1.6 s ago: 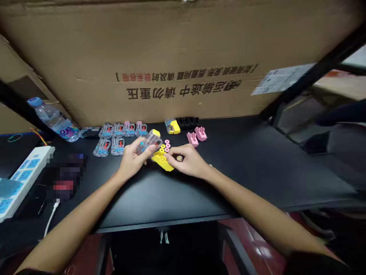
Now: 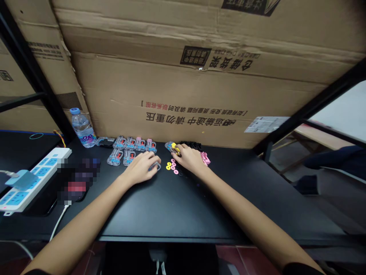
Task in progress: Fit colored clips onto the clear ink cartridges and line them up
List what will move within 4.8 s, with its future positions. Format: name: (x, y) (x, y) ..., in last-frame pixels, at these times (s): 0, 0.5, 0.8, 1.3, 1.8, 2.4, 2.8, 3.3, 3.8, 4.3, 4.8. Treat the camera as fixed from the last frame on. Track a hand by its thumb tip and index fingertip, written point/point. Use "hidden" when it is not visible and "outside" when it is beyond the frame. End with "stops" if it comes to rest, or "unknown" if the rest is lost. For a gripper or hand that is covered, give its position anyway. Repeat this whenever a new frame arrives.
clear ink cartridge with yellow cap: (153, 166) (146, 159) (142, 156) stops
clear ink cartridge with yellow cap: (170, 147) (172, 150) (173, 167) (173, 167) (172, 166) (164, 168) stops
yellow plastic clip: (176, 149) (181, 152) (176, 166) (178, 172) (176, 172) (173, 175) stops
small purple screwdriver: (190, 158) (184, 159) (180, 175) (183, 179) (183, 180) (180, 178) (199, 173) (194, 173) stops
left hand: (157, 166)/(160, 166) (147, 157)/(149, 154) (165, 174)/(169, 168) (169, 182)/(170, 171) (168, 176)/(168, 171) (169, 184)/(160, 177) (170, 187)/(162, 176) (170, 187)/(168, 178) (170, 185)/(169, 176) (169, 186)/(173, 171) (169, 185)/(170, 174)
right hand: (174, 153)/(177, 149) (175, 158)/(176, 149) (171, 175)/(167, 166) (174, 177)/(170, 172) (173, 176)/(171, 174) (171, 182)/(169, 175) (207, 160)/(188, 164) (181, 170)/(178, 171) (181, 168)/(177, 170) stops

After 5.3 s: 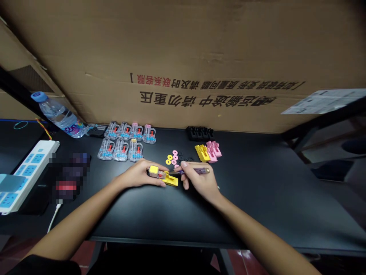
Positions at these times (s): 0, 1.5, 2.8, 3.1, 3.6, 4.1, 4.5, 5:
clear ink cartridge with yellow cap: (157, 173) (156, 169) (153, 156) (165, 159) (164, 159) (165, 166) (166, 166) (154, 157)
yellow plastic clip: (170, 180) (164, 157) (168, 165) (169, 175) (170, 177) (169, 180) (171, 182) (195, 149)
small purple screwdriver: (196, 171) (188, 176) (196, 174) (181, 180) (188, 176) (186, 181) (187, 182) (211, 152)
left hand: (165, 188)/(169, 171) (158, 167)/(164, 161) (165, 165)/(161, 155) (167, 166)/(164, 162) (166, 169)/(162, 169) (165, 174)/(165, 167) (163, 174)/(162, 164) (153, 160)/(163, 153)
right hand: (181, 160)/(175, 171) (174, 173)/(167, 170) (180, 166)/(173, 166) (168, 179)/(166, 177) (172, 172)/(170, 170) (176, 174)/(176, 186) (174, 174)/(175, 187) (200, 146)/(202, 150)

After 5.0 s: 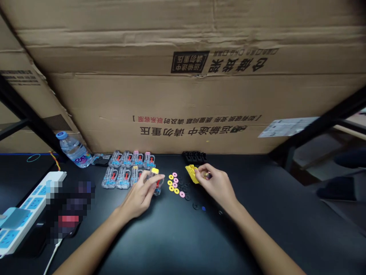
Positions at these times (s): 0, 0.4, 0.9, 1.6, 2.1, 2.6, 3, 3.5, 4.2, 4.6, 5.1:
clear ink cartridge with yellow cap: (154, 182) (157, 190) (155, 186) (153, 186) (153, 184) (153, 184) (152, 186) (149, 182) (150, 182) (149, 182) (147, 183)
yellow plastic clip: (192, 173) (194, 175) (195, 175) (194, 174) (194, 174) (194, 175) (195, 176) (194, 176) (199, 177) (193, 171) (193, 171)
small purple screwdriver: (206, 176) (204, 173) (206, 175) (195, 189) (202, 190) (204, 176) (206, 164) hidden hidden hidden hidden
left hand: (154, 185)/(163, 177) (162, 201)/(159, 189) (161, 195)/(159, 185) (160, 193)/(162, 183) (159, 191)/(162, 188) (158, 190)/(160, 186) (159, 194)/(160, 181) (157, 188)/(156, 174) (155, 187)/(155, 175) stops
right hand: (196, 170)/(198, 174) (196, 171)/(200, 174) (197, 171)/(197, 175) (188, 189)/(188, 190) (201, 191)/(193, 189) unknown

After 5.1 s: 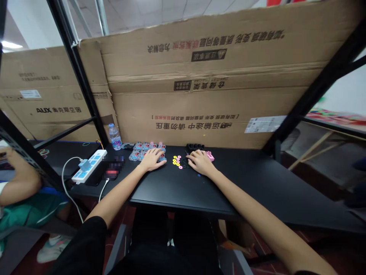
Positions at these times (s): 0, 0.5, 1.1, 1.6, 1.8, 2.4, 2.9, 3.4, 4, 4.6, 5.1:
left hand: (165, 162)/(165, 154) (163, 165)/(165, 159) (156, 173)/(152, 164) (158, 175)/(153, 165) (159, 176)/(153, 165) (158, 175)/(153, 165) (128, 156)/(142, 152) (143, 159)/(148, 160) (161, 157)/(163, 153) (152, 150)/(154, 151) (153, 152)/(153, 152)
right hand: (188, 160)/(186, 158) (192, 164)/(187, 163) (195, 172)/(192, 167) (190, 174)/(190, 166) (189, 175)/(189, 165) (189, 174)/(189, 165) (208, 160)/(202, 153) (197, 168)/(196, 167) (180, 167)/(177, 169) (200, 148)/(197, 148) (206, 148)/(202, 148)

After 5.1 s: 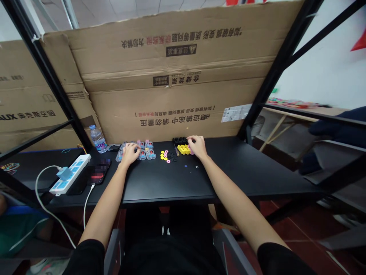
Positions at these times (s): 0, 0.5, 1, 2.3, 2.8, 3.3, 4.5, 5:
yellow plastic clip: (182, 150) (182, 150) (182, 150) (182, 150) (183, 147) hidden (157, 153) (158, 154)
left hand: (140, 150)/(141, 150) (139, 149)/(140, 149) (149, 152)/(150, 151) (154, 157)/(151, 152) (153, 155)/(153, 151) (160, 157)/(157, 141) (158, 160)/(157, 148) (159, 160)/(157, 148)
right hand: (190, 139)/(186, 140) (188, 141)/(184, 141) (185, 142)/(182, 143) (187, 142)/(181, 141) (179, 147)/(181, 149) unknown

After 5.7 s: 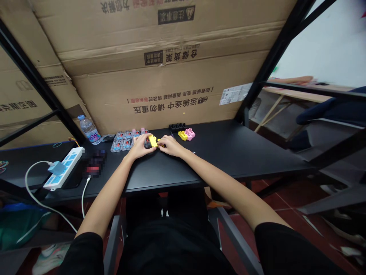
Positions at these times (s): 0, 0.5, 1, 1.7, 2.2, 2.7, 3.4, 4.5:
right hand: (159, 146)/(156, 147) (158, 139)/(157, 138) (156, 142)/(157, 139) (160, 141)/(158, 136) (156, 142)/(158, 143) (158, 140)/(158, 145) (159, 145)/(156, 147) (157, 146)/(153, 147)

